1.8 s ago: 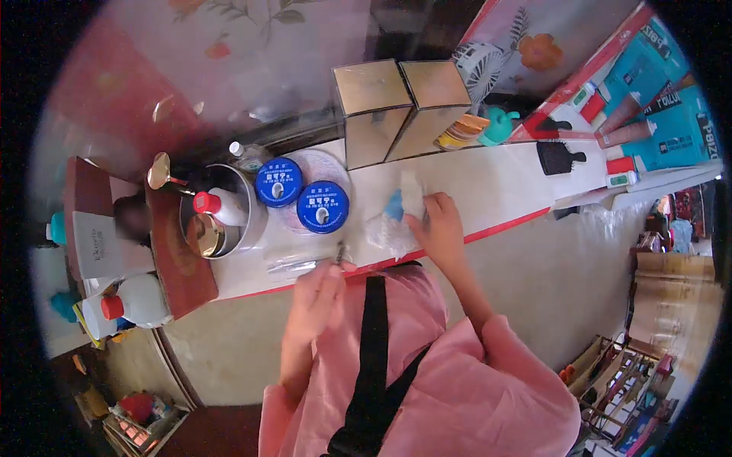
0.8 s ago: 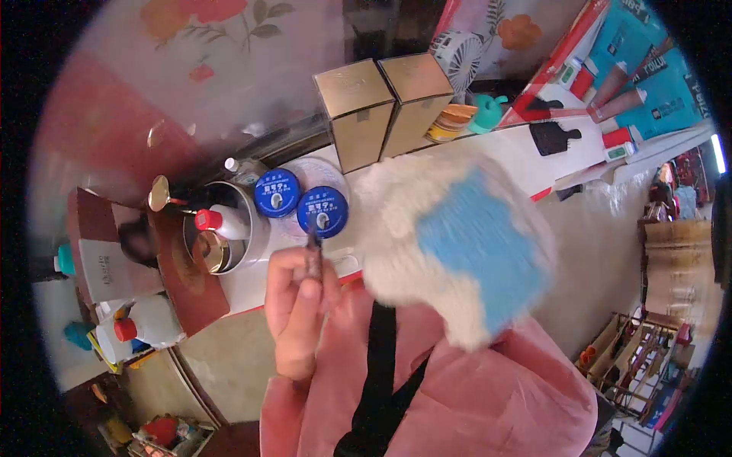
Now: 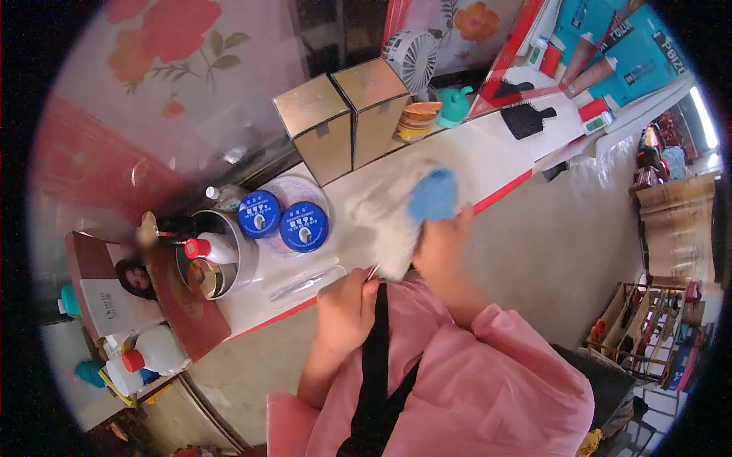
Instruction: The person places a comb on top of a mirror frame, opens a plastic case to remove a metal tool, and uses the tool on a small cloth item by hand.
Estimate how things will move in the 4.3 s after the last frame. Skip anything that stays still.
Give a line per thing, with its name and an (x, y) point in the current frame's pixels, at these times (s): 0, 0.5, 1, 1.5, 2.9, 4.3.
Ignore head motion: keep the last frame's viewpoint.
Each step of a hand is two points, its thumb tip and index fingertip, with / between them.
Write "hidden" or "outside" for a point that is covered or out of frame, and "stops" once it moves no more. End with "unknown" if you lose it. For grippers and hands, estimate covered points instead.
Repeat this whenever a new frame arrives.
blue and white cloth: (403, 208) (425, 231) (383, 248) (378, 243) (372, 227) (359, 251)
wide metal tweezers: (373, 273) (364, 249) (382, 250) (354, 269) (361, 246) hidden
left hand: (376, 279)/(366, 283) (337, 279)/(351, 312) (369, 281)/(368, 299) (358, 273)/(346, 269) (331, 267)/(344, 278) (323, 271)/(304, 260)
right hand: (407, 209)/(408, 191) (401, 234)/(398, 215) (376, 286)/(382, 221) (358, 271)/(355, 225) (349, 239)/(339, 206) (351, 268)/(336, 242)

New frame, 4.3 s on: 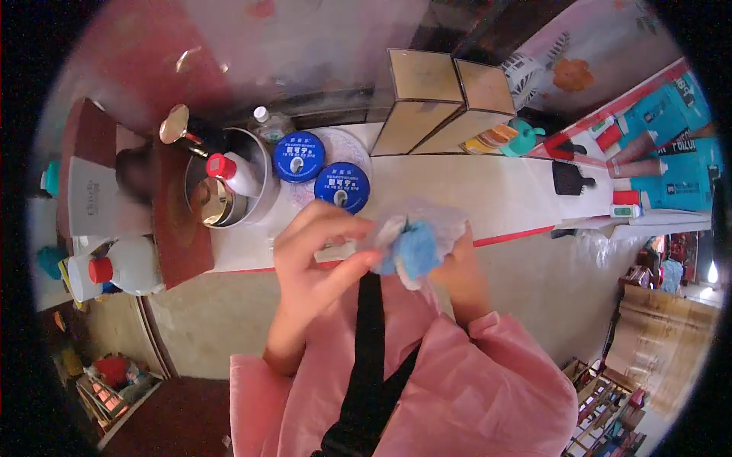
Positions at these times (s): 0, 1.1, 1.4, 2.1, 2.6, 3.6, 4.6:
blue and white cloth: (414, 242) (422, 260) (421, 263) (405, 281) (406, 298) (390, 274) (441, 223)
wide metal tweezers: hidden hidden hidden hidden (375, 288) (332, 273) hidden
left hand: (374, 250)/(359, 231) (367, 254)/(362, 240) (393, 272)/(394, 251) (388, 282)/(382, 271) (342, 287)/(335, 276) (275, 289)/(276, 278) (339, 185)/(349, 172)
right hand: (401, 258)/(397, 225) (400, 284)/(392, 252) (403, 288)/(398, 247) (395, 295)/(383, 271) (403, 316)/(392, 302) (384, 279)/(375, 261) (445, 217)/(440, 212)

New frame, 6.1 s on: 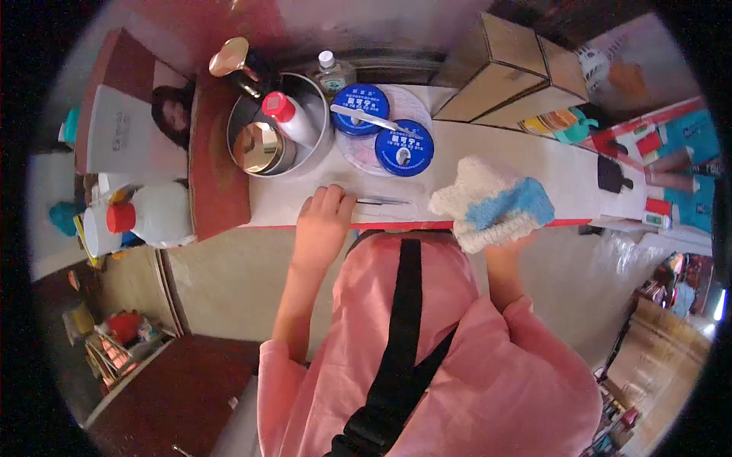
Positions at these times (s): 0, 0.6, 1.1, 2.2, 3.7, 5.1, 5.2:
blue and white cloth: (492, 206) (499, 214) (490, 203) (489, 208) (493, 214) (483, 252) (487, 257)
curved-tip metal tweezers: (377, 201) (391, 200) (403, 199) (437, 211) (449, 231) (459, 255) (467, 266)
left hand: (346, 212)/(349, 198) (355, 223)/(355, 216) (391, 189)/(388, 184) (416, 225)/(414, 218) (414, 243)/(417, 232) (446, 260)/(444, 258) (454, 268)/(447, 265)
right hand: (509, 205)/(508, 191) (486, 210)/(493, 196) (470, 204)/(491, 191) (493, 214)/(476, 182) (481, 228)/(486, 205) (465, 263)/(479, 235) (465, 273)/(481, 244)

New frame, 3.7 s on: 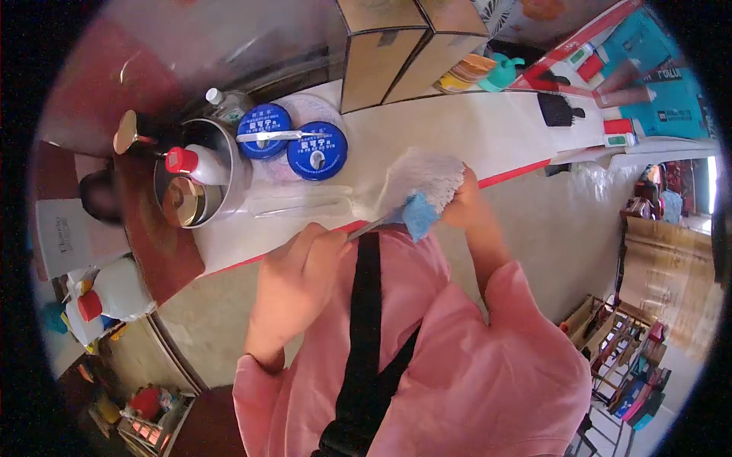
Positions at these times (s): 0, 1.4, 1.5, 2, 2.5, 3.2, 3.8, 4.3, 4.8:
blue and white cloth: (421, 192) (420, 236) (425, 240) (454, 259) (469, 246) (434, 231) (442, 234) (432, 226) (421, 211)
curved-tip metal tweezers: (372, 226) (390, 247) (402, 256) (437, 288) (418, 281) (381, 251) (395, 259) (386, 227) (391, 229)
left hand: (340, 250)/(336, 239) (378, 258)/(376, 256) (387, 264)/(380, 262) (404, 298)/(396, 288) (370, 287)/(370, 286) (357, 266)/(348, 256) (369, 272)/(364, 260) (370, 244)/(363, 236) (380, 239)/(378, 232)
right hand: (413, 210)/(410, 185) (403, 253)/(410, 220) (406, 264)/(415, 227) (417, 282)/(422, 250) (441, 271)/(446, 247) (430, 242)/(432, 218) (434, 239)/(438, 223) (425, 225)/(428, 206) (409, 230)/(414, 202)

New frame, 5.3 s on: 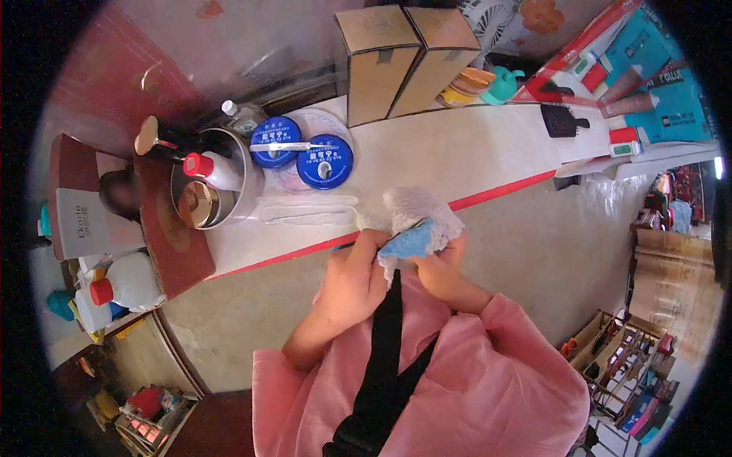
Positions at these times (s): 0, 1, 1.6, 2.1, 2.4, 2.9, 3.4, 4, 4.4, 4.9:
blue and white cloth: (414, 228) (405, 231) (389, 220) (368, 223) (374, 240) (354, 213) (355, 208) (365, 206) (367, 215) (427, 199)
curved-tip metal tweezers: (409, 230) (424, 206) (377, 226) (333, 226) (308, 226) (328, 222) hidden hidden hidden (314, 221)
left hand: (385, 252)/(384, 240) (385, 257)/(382, 244) (357, 248)/(345, 224) (339, 234)/(335, 226) (266, 212)/(274, 212) (315, 219)/(316, 208) (329, 228)/(327, 215) (335, 234)/(334, 216) (343, 253)/(342, 235) (285, 223)/(277, 213)
right hand: (404, 243)/(407, 228) (399, 246)/(397, 231) (379, 237)/(374, 214) (360, 253)/(357, 230) (370, 265)/(367, 248) (344, 245)/(339, 208) (340, 240)/(339, 216) (349, 238)/(349, 210) (350, 243)/(350, 213) (434, 202)/(443, 186)

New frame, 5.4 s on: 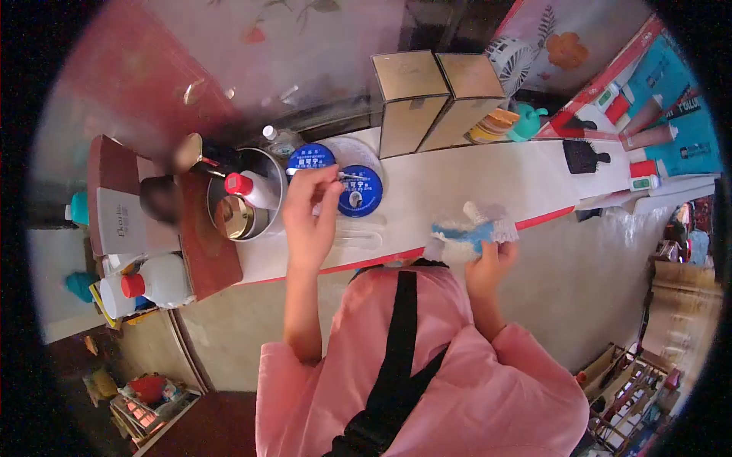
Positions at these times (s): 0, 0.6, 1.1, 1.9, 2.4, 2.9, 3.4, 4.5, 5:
blue and white cloth: (475, 232) (468, 225) (460, 229) (451, 233) (426, 246) (408, 251) (444, 234) (427, 237) (424, 251)
curved-tip metal tweezers: (345, 179) (355, 189) (330, 181) stops
thin metal needle tool: hidden hidden hidden (314, 228) (297, 242) (378, 248) (415, 250) (436, 226) (429, 221)
left hand: (334, 182)/(331, 168) (351, 197)/(361, 187) (337, 242)/(336, 236) (313, 234)/(307, 230) (297, 241)/(288, 237) (360, 253)/(348, 253) (402, 263)/(402, 260) (411, 246)/(404, 247) (422, 235)/(425, 223)
right hand: (484, 232)/(490, 212) (468, 229)/(469, 220) (453, 237)/(458, 225) (439, 246)/(447, 234) (409, 266)/(416, 240) (391, 264)/(394, 228) (456, 230)/(455, 203) (425, 239)/(418, 231) (414, 253)/(413, 241)

